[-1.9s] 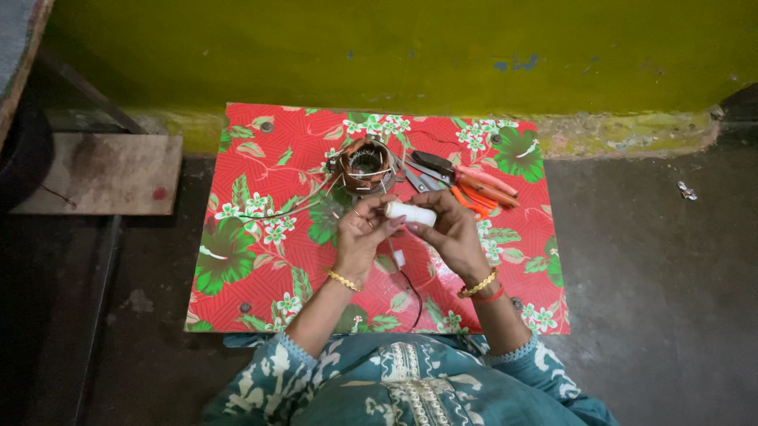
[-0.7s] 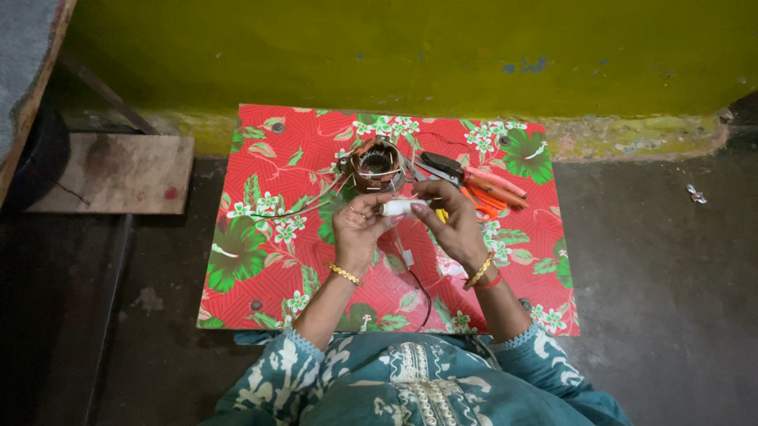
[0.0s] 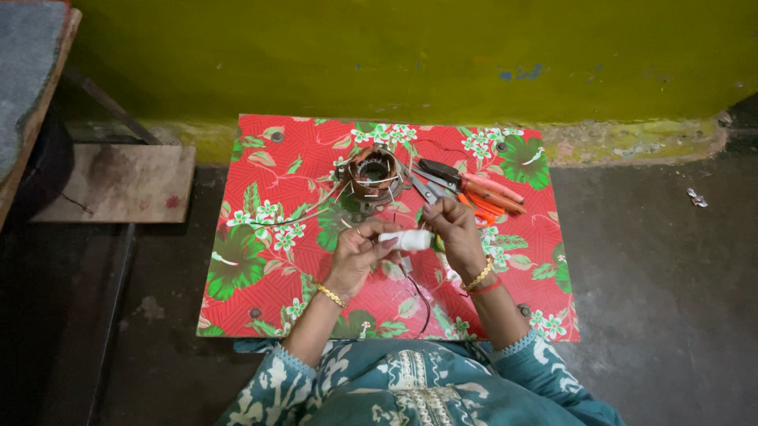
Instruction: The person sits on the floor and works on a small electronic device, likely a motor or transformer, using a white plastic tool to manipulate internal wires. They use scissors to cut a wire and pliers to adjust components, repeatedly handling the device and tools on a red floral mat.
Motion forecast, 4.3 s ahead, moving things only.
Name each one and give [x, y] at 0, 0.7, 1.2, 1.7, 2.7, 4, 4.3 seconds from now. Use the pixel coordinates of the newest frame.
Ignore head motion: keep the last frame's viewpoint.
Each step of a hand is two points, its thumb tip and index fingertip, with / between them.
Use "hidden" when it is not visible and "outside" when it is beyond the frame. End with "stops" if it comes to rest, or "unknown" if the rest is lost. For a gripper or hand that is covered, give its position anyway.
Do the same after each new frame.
white thread spool: [405, 240] [373, 217] [389, 212] [406, 249] [423, 217] hidden hidden
small coil of beige string: hidden hidden hidden [366, 230] [366, 234] [398, 235] [400, 232]
left hand: [392, 242]/[397, 229] [363, 229]/[364, 209] [379, 227]/[375, 208] [394, 251]/[392, 250] [362, 233]/[356, 228] [390, 230]/[390, 224] [389, 229]/[389, 223]
right hand: [429, 209]/[431, 221] [432, 206]/[439, 224] [394, 226]/[393, 209] [407, 258]/[406, 245] [422, 224]/[424, 214] [392, 256]/[393, 217] [403, 250]/[402, 222]

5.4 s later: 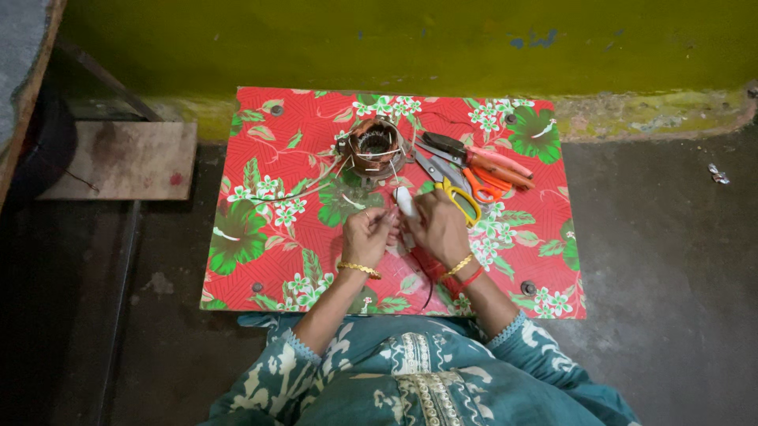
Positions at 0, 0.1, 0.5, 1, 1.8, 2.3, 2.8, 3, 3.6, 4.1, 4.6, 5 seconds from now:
white thread spool: [406, 204] [407, 203] [408, 212] [408, 217] [399, 221] [405, 223] [402, 220] [403, 220] [399, 222] [385, 221] [380, 216] [375, 208]
small coil of beige string: hidden hidden hidden hidden hidden hidden [425, 227] [428, 224] [412, 220] [401, 217] [390, 206] [380, 196]
left hand: [392, 214]/[396, 215] [390, 214]/[394, 215] [406, 209]/[410, 196] [415, 226]/[409, 198] [399, 224]/[398, 206] [404, 229]/[402, 209] [399, 227]/[400, 206] [400, 227]/[401, 204] [392, 228]/[396, 206] [386, 230]/[387, 210] [381, 226]/[380, 201] [377, 218]/[376, 195]
right hand: [413, 215]/[418, 205] [412, 218]/[418, 206] [418, 236]/[425, 214] [413, 235]/[416, 214] [413, 224]/[414, 218] [418, 224]/[422, 218] [413, 236]/[414, 222] [413, 226]/[416, 216] [409, 220]/[412, 219] [398, 224]/[400, 219] [384, 214]/[395, 212] [426, 191]/[434, 185]

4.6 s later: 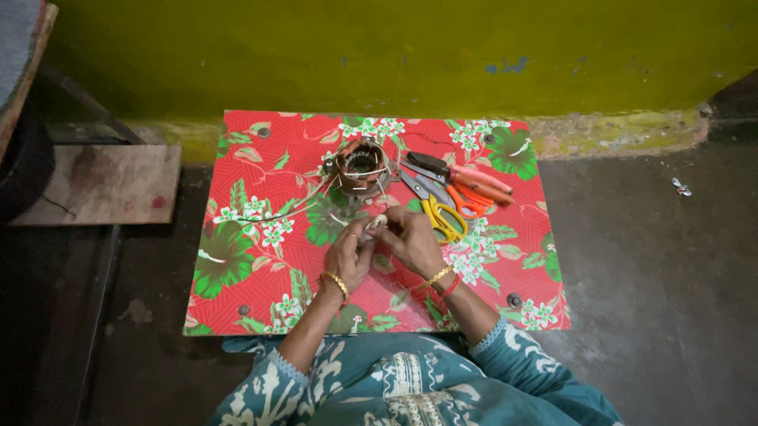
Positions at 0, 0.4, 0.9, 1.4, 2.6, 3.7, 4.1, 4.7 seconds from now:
small coil of beige string: [378, 221] [368, 212] [364, 207] [366, 205] stops
yellow-handled scissors: [430, 205] [430, 205] [422, 208] [428, 212] [481, 185] [436, 244] [430, 250] [444, 231]
left hand: [370, 241]/[369, 217] [366, 234]/[364, 211] [369, 228]/[363, 218] stops
right hand: [373, 229]/[383, 227] [413, 206]/[420, 200] [430, 224]/[433, 216] [432, 246]/[448, 225] [505, 182]/[506, 165] [465, 251]/[451, 237] [420, 210]/[431, 199] [462, 219]/[453, 190]

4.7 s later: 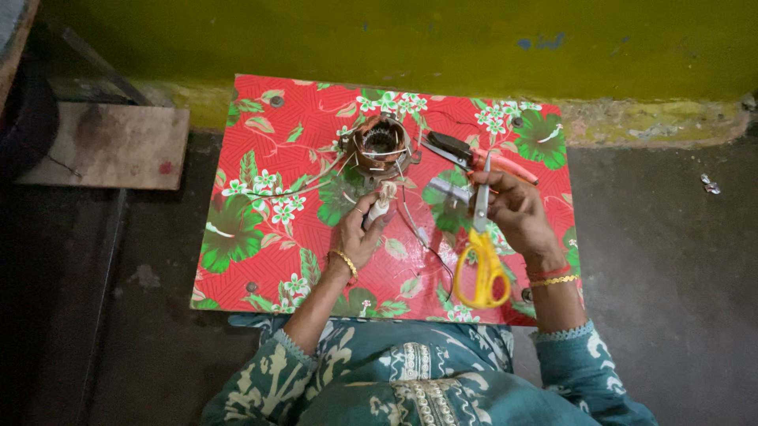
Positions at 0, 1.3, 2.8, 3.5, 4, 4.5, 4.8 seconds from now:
yellow-handled scissors: [480, 237] [473, 210] [474, 201] [460, 192] [480, 195] [471, 190] [455, 183]
right hand: [483, 212]/[476, 179] [404, 206]/[407, 203] [406, 196]/[409, 198] [403, 205]/[402, 205] [414, 197]/[416, 200] [406, 196]/[408, 200] [402, 200]/[401, 201]

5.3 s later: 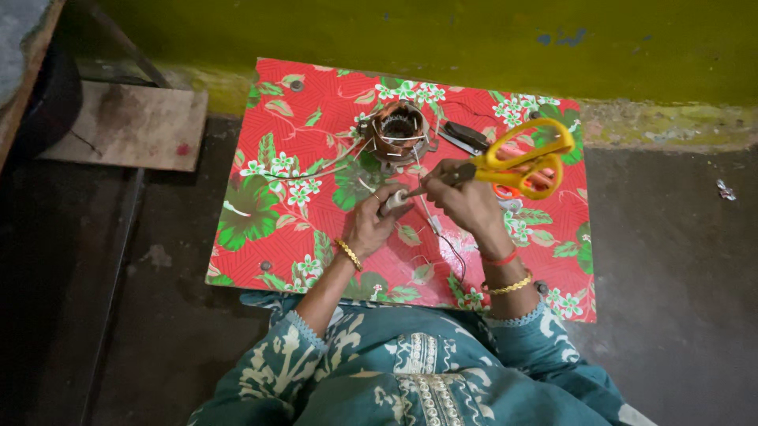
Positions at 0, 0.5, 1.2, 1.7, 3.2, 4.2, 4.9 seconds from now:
white thread spool: [394, 201] [396, 201] [398, 201] [394, 198] [334, 163] [335, 128] [332, 135]
yellow-handled scissors: [488, 168] [495, 173] [754, 210] [705, 256] [534, 248] [517, 250] [482, 214]
left hand: [409, 207]/[405, 188] [402, 208]/[404, 188] [400, 208]/[405, 185] [403, 203]/[400, 179] [341, 164]/[335, 142] [329, 124]/[323, 95] [404, 208]/[401, 198]
right hand: [432, 183]/[429, 187] [435, 182]/[429, 185] [695, 163]/[701, 167] [658, 198]/[647, 191] [496, 213]/[487, 210] [476, 218]/[476, 211] [447, 182]/[443, 173]

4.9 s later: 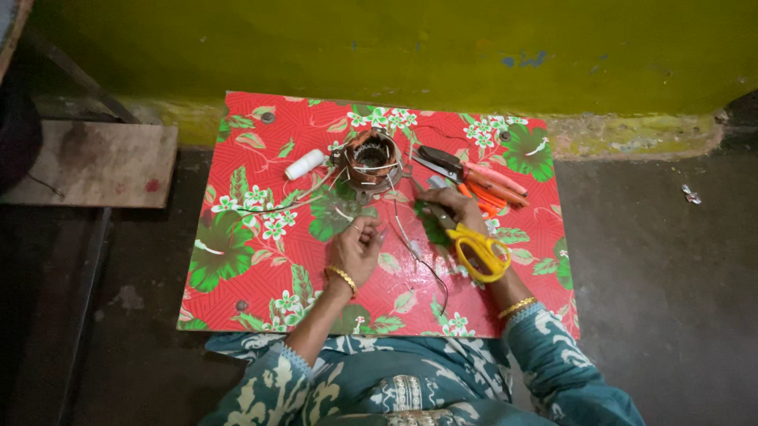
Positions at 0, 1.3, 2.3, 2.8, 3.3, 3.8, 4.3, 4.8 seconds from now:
yellow-handled scissors: [459, 237] [442, 243] stops
orange-handled scissors: [462, 187] [463, 185] [463, 186] [463, 184] [464, 187] [466, 197] stops
left hand: [382, 234]/[379, 224] [380, 233]/[379, 227] [358, 226]/[328, 201] [355, 224]/[339, 210] stops
right hand: [423, 207]/[418, 198] [457, 200]/[470, 188] [465, 190]/[474, 183] [463, 190]/[473, 176] [460, 194]/[472, 188] [465, 202]/[482, 202] [453, 208]/[468, 199] [455, 208]/[470, 196]

